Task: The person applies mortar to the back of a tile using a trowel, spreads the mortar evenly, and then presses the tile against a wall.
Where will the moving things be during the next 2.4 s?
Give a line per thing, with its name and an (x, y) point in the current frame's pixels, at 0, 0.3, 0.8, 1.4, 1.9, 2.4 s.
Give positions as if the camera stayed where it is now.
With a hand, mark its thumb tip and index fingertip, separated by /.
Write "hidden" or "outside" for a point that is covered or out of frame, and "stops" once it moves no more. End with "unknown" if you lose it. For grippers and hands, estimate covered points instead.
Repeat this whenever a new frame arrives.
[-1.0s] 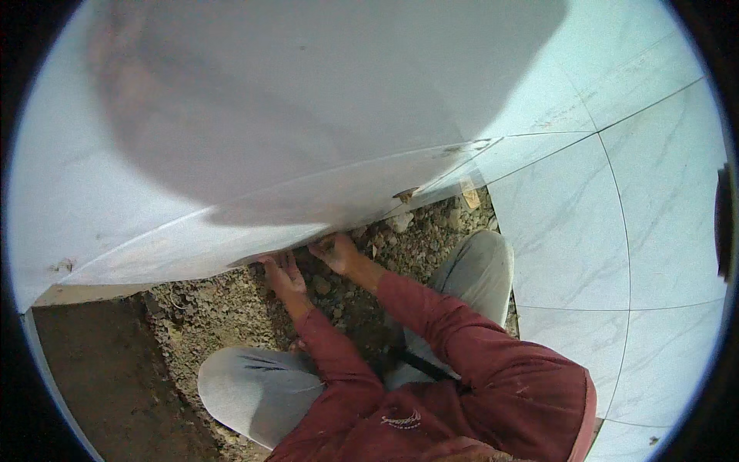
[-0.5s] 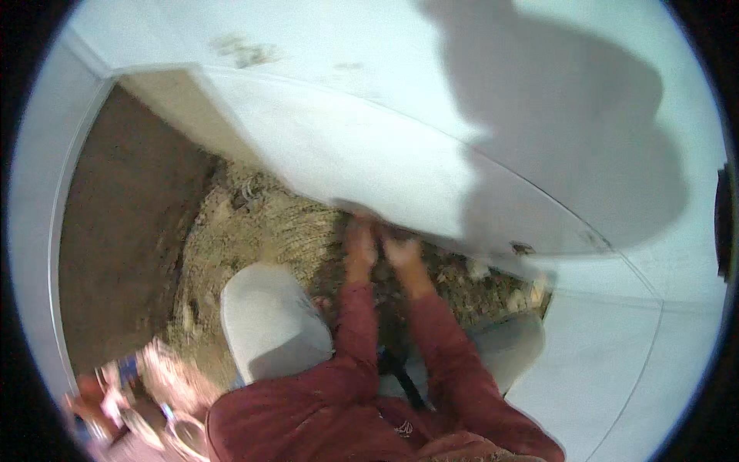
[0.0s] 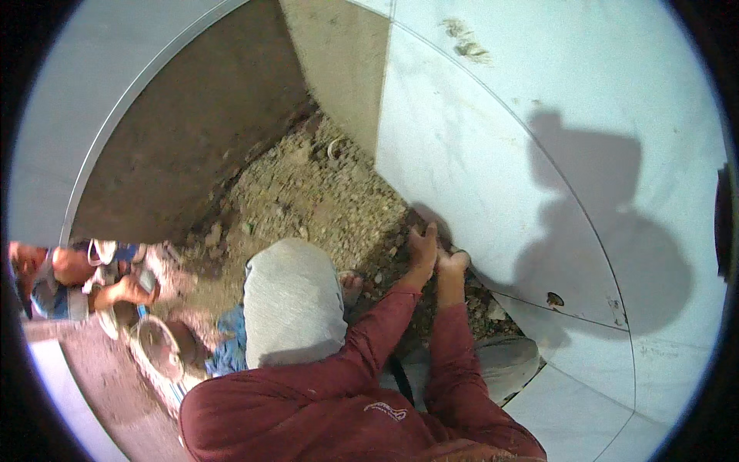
large white marble-look tile with a hole: (491, 191) (493, 187) (511, 165) (503, 173) (503, 179) (539, 175)
left hand: (434, 222)/(427, 224) (462, 254)/(455, 253) (227, 276)/(209, 253) (220, 408)/(203, 410) (226, 415)/(218, 420) (217, 375)/(213, 379)
right hand: (462, 239)/(453, 230) (459, 246)/(453, 237) (466, 218)/(458, 211) (472, 220)/(466, 214) (469, 214)/(463, 206) (476, 230)/(473, 221)

